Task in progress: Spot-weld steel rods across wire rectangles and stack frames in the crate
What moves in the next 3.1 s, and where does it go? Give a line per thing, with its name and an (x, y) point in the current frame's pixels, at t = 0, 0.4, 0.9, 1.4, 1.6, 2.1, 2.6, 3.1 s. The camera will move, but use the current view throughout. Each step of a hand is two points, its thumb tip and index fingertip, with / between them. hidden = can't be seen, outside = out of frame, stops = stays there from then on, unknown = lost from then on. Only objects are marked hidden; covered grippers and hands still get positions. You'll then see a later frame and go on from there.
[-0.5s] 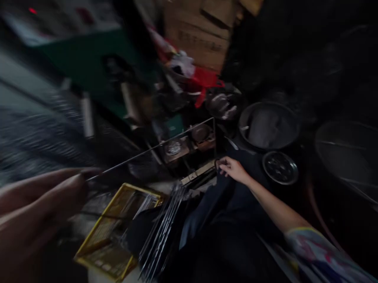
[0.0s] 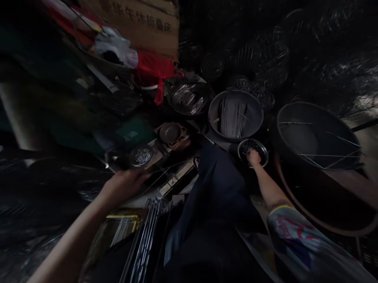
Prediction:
wire rectangle with crossbar: (162, 169) (152, 177) (136, 180) (108, 189) (104, 187) (97, 183) (95, 181) (100, 174)
left hand: (148, 176)/(146, 175) (125, 193)/(124, 198) (109, 208)/(117, 210) (89, 220)/(101, 219) (86, 220)/(99, 218) (80, 218)/(94, 217) (77, 215)/(91, 215) (83, 205)/(96, 208)
right hand: (247, 155)/(248, 153) (252, 146)/(253, 148) (157, 168)/(162, 165) (109, 185)/(120, 185) (105, 184)/(114, 184) (101, 181)/(110, 180) (98, 178)/(109, 179) (101, 172)/(115, 171)

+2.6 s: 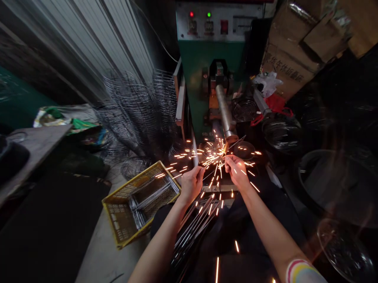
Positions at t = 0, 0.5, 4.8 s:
left hand: (204, 170)/(205, 174) (210, 166)/(209, 173) (143, 211)/(143, 218)

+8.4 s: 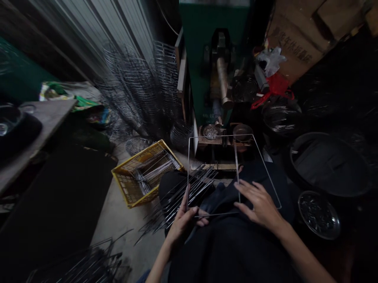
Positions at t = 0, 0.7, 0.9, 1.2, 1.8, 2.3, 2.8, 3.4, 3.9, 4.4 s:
wire rectangle: (228, 174) (228, 169) (229, 169) (231, 167) (231, 164) (227, 146) (215, 104) (214, 104) (215, 104) (215, 153)
straight steel rod: (237, 168) (228, 169) (229, 168) (231, 166) (231, 163) (227, 146) (214, 103) (214, 104) (214, 103) (215, 153)
left hand: (199, 206)/(187, 190) (197, 205)/(187, 187) (197, 206)/(185, 188) (199, 206)/(189, 187) (200, 202)/(191, 183) (201, 180)/(190, 164) (194, 129)/(187, 119) (194, 128)/(187, 118) (195, 129)/(187, 119) (184, 186)/(176, 169)
right hand: (239, 202)/(235, 185) (235, 210)/(228, 188) (236, 212)/(228, 190) (239, 212)/(231, 190) (241, 206)/(232, 186) (233, 180)/(230, 161) (228, 125)/(229, 114) (227, 124)/(230, 113) (234, 119)/(238, 110) (253, 173)/(252, 176)

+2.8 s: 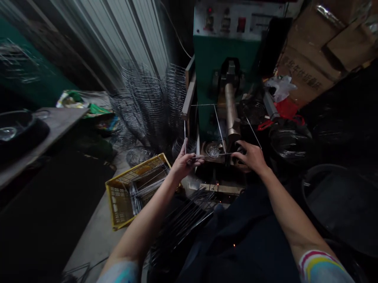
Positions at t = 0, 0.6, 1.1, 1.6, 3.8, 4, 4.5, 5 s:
wire rectangle: (221, 130) (220, 130) (220, 130) (216, 187) (240, 177) (234, 173) (229, 173) (220, 164)
straight steel rod: (220, 129) (220, 130) (220, 129) (216, 187) hidden hidden hidden hidden
left hand: (195, 155)/(190, 143) (196, 154)/(189, 141) (197, 155)/(190, 142) (175, 230)/(170, 201) (222, 179)/(215, 180) (217, 180)/(211, 180) (211, 178)/(208, 181) (203, 175)/(201, 180)
right hand: (233, 154)/(235, 141) (232, 152)/(236, 140) (240, 148)/(245, 138) (260, 219)/(258, 220) (334, 260)/(335, 261) (352, 270)/(348, 266) (243, 172)/(242, 178) (223, 163)/(222, 167)

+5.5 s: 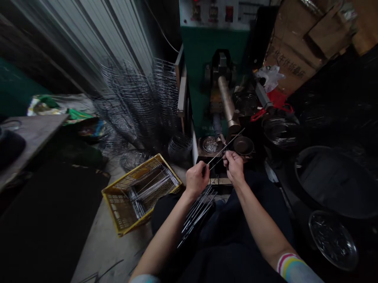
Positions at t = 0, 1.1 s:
left hand: (208, 166)/(207, 171) (211, 161)/(210, 164)

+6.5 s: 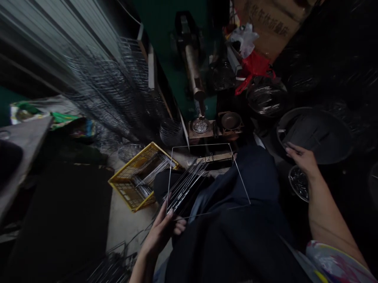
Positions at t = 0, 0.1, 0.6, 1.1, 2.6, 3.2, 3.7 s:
wire rectangle: (206, 178) (197, 181) (207, 162) (215, 161) (214, 155) (202, 120) (193, 95)
straight steel rod: hidden (282, 141) (231, 143) (202, 162) (212, 153) (203, 120) (192, 96)
left hand: (172, 213)/(167, 199) (164, 218)/(158, 204) (176, 201)/(168, 190) (186, 195)/(178, 185) (187, 194)/(176, 182) (183, 152)/(173, 141) (175, 122)/(166, 115)

